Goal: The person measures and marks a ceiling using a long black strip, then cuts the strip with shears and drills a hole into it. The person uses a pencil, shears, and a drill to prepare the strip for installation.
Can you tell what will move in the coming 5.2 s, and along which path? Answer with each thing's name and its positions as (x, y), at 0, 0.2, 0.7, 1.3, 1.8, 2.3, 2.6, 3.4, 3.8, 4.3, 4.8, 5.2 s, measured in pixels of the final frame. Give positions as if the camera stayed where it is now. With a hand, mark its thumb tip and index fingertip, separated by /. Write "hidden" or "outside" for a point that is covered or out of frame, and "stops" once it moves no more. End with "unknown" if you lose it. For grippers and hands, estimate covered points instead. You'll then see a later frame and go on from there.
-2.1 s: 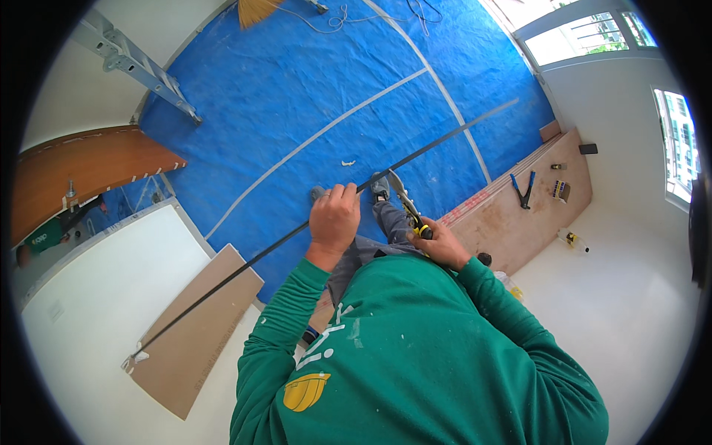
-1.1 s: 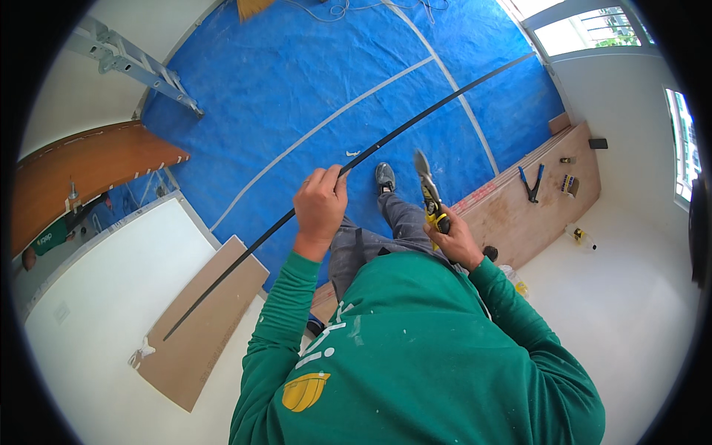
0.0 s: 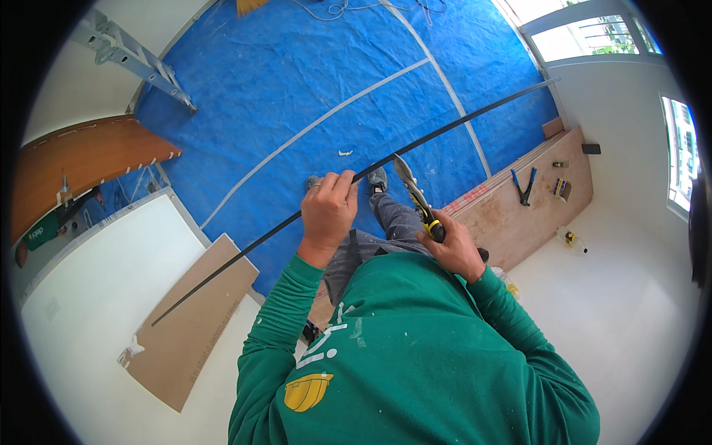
long black strip: (358, 176) (358, 177) (366, 188) (366, 201) (355, 193) (351, 194) (348, 204) (361, 209) stops
yellow-handled shears: (419, 200) (419, 201) (420, 208) (416, 217) (414, 217) (411, 215) (418, 225) (425, 233) (422, 234) (422, 225) (417, 225) (409, 226)
left hand: (356, 182)/(351, 173) (356, 183)/(352, 173) (365, 196)/(354, 194) (365, 207)/(356, 207) (356, 200)/(345, 206) (352, 199)/(345, 218) (344, 204)/(336, 233) (358, 213)/(347, 236) (358, 219)/(346, 229) (362, 215)/(350, 223) stops
right hand: (418, 235)/(427, 214) (418, 235)/(427, 214) (419, 242)/(430, 225) (417, 242)/(427, 232) (416, 244)/(425, 216) (415, 245)/(424, 217) (427, 261)/(435, 228) (432, 269)/(443, 240) (428, 268)/(439, 242) (427, 260)/(436, 237) (418, 250)/(424, 231) (411, 248)/(419, 238)

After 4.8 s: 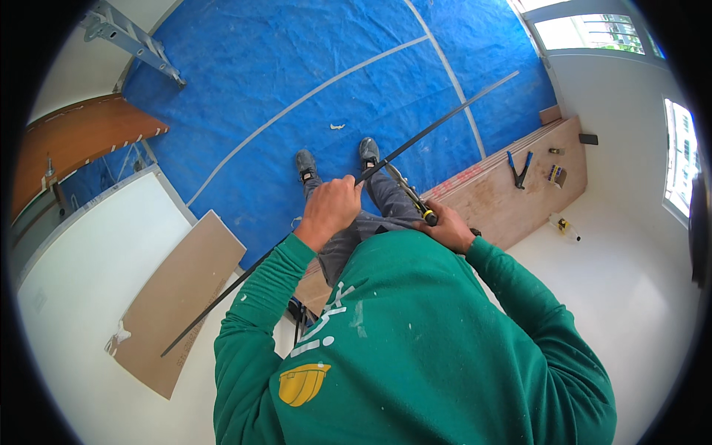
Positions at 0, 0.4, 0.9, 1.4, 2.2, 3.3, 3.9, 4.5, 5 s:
long black strip: (358, 180) (356, 186) (357, 179) (360, 183) (345, 167) (372, 165) (383, 159) (408, 179) (456, 205)
yellow-handled shears: (414, 198) (405, 200) (404, 193) (403, 199) (418, 202) (407, 246) (424, 233) stops
left hand: (360, 186)/(347, 193) (358, 186)/(346, 196) (358, 181)/(347, 190) (360, 185)/(348, 194) (340, 171)/(326, 188) (346, 178)/(335, 187) (347, 197)/(339, 202) (377, 203)/(366, 208) (413, 203)/(394, 185)
right hand: (416, 225)/(421, 205) (407, 223)/(415, 213) (407, 217)/(416, 205) (405, 228)/(414, 212) (421, 222)/(432, 200) (398, 247)/(398, 250) (416, 231)/(423, 243) (464, 224)/(487, 226) (503, 225)/(517, 218)

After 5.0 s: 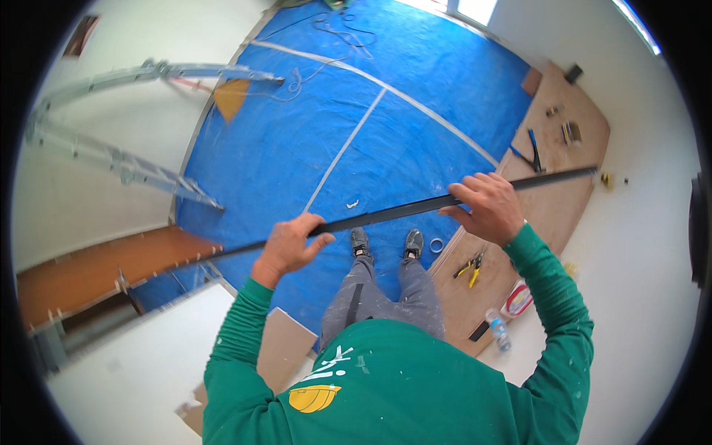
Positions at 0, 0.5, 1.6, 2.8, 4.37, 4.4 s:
long black strip: (373, 218) (291, 152) (249, 177) (128, 49) (421, 302) (422, 302)
black strip offcut: hidden hidden hidden (250, 113) (332, 161) (345, 154)
left hand: (333, 234)/(319, 227) (272, 220)/(286, 217) (255, 193)/(250, 171) (174, 157)/(175, 137) (383, 270)/(398, 270) (390, 272)/(405, 272)
right hand: (444, 212)/(457, 196) (338, 195)/(340, 185) (240, 186)/(237, 177) (121, 70)/(135, 51) (396, 298)/(408, 281) (400, 298)/(412, 283)

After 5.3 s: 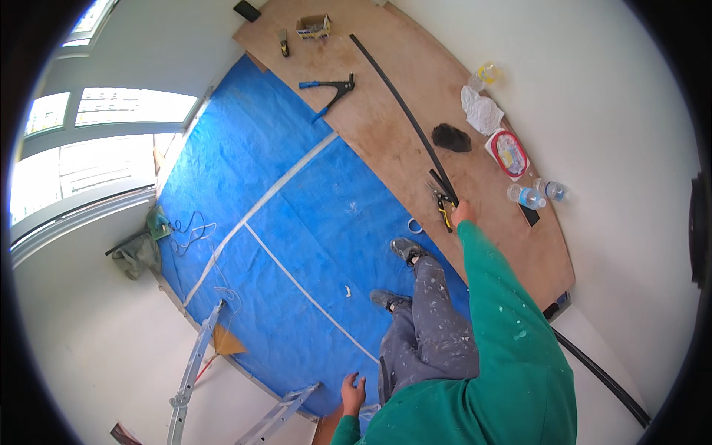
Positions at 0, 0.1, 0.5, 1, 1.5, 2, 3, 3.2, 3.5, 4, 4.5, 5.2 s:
long black strip: (453, 198) (453, 199) (415, 241) (285, 418) outside outside (247, 318) (223, 280) (182, 257) (188, 153) (204, 135) (141, 99)
putty knife with black and yellow handle: (284, 43) (284, 43) (284, 43) (284, 43) (284, 43) (284, 43) (284, 43) (284, 43) (284, 43) (284, 43) (284, 43) (174, 49)
left hand: (365, 378)/(357, 372) (368, 367)/(362, 362) (343, 316)/(341, 306) (247, 424)/(240, 409) outside/(244, 442) (236, 433)/(228, 417) (244, 310)/(248, 306) (218, 271)/(224, 267) (191, 207)/(196, 203) (188, 150)/(193, 148) (205, 131)/(208, 135) (170, 64)/(172, 63)
right hand: (453, 208)/(459, 204) (456, 208)/(462, 204) (402, 242)/(405, 227) (298, 417)/(284, 400) outside/(277, 442) (339, 398)/(329, 385) (384, 221)/(393, 220) (394, 216)/(405, 217) (375, 220)/(381, 221) (319, 103)/(328, 109) (291, 63)/(303, 57) (175, 52)/(184, 41)

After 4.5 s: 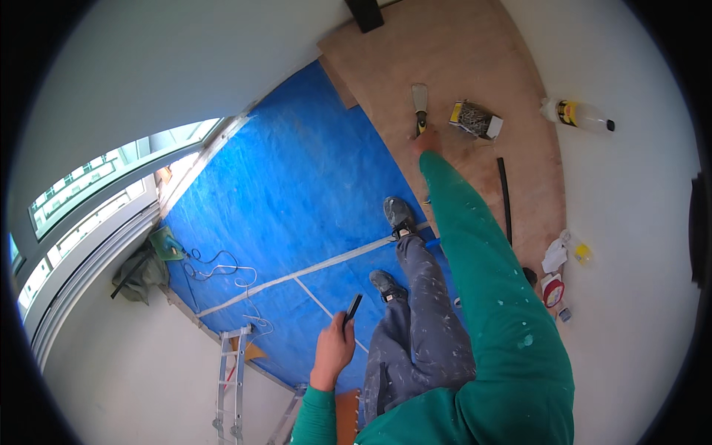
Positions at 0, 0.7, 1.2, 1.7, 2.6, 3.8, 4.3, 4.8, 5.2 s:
long black strip: (346, 320) (278, 370) (242, 404) (234, 415) (243, 412) (254, 426) (285, 420) (353, 429) (354, 351)
putty knife with black and yellow handle: (421, 112) (363, 308) (312, 370) (338, 378) (479, 403) (488, 394) (469, 362) (463, 405) (427, 229)
left hand: (352, 321)/(347, 314) (319, 290)/(309, 267) (273, 346)/(266, 330) (268, 379)/(262, 366) (306, 389)/(300, 376) (333, 396)/(331, 378) (350, 403)/(350, 381) (389, 403)/(398, 392) (371, 326)/(377, 329)
right hand: (412, 135)/(427, 129) (395, 345)/(406, 304) (349, 389)/(367, 365) (370, 407)/(390, 379) (452, 420)/(466, 392) (483, 398)/(501, 363) (472, 372)/(476, 345) (441, 405)/(430, 370) (415, 250)/(413, 240)

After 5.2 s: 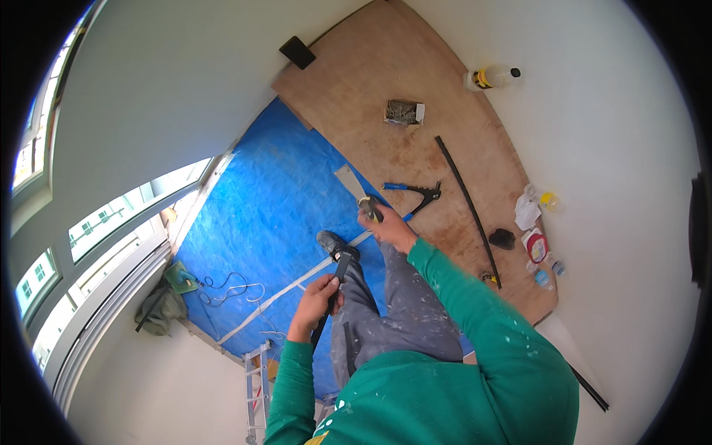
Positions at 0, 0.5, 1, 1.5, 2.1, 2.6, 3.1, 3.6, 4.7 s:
long black strip: (328, 303) (326, 327) (287, 356) (350, 414) outside outside outside outside (311, 405)
putty knife with black and yellow handle: (363, 199) (382, 142) (383, 154) (383, 154) hidden hidden hidden hidden hidden
left hand: (336, 279)/(344, 283) (346, 299)/(344, 294) (320, 318)/(308, 310) (347, 397)/(334, 397) outside/(316, 443) outside outside outside (310, 406)/(313, 403)
right hand: (362, 218)/(363, 213) (387, 153)/(393, 141) (348, 235)/(348, 234) (338, 388)/(336, 384) (307, 442)/(296, 432) outside/(333, 441) outside/(344, 444) (363, 438)/(362, 434) (242, 377)/(246, 368)

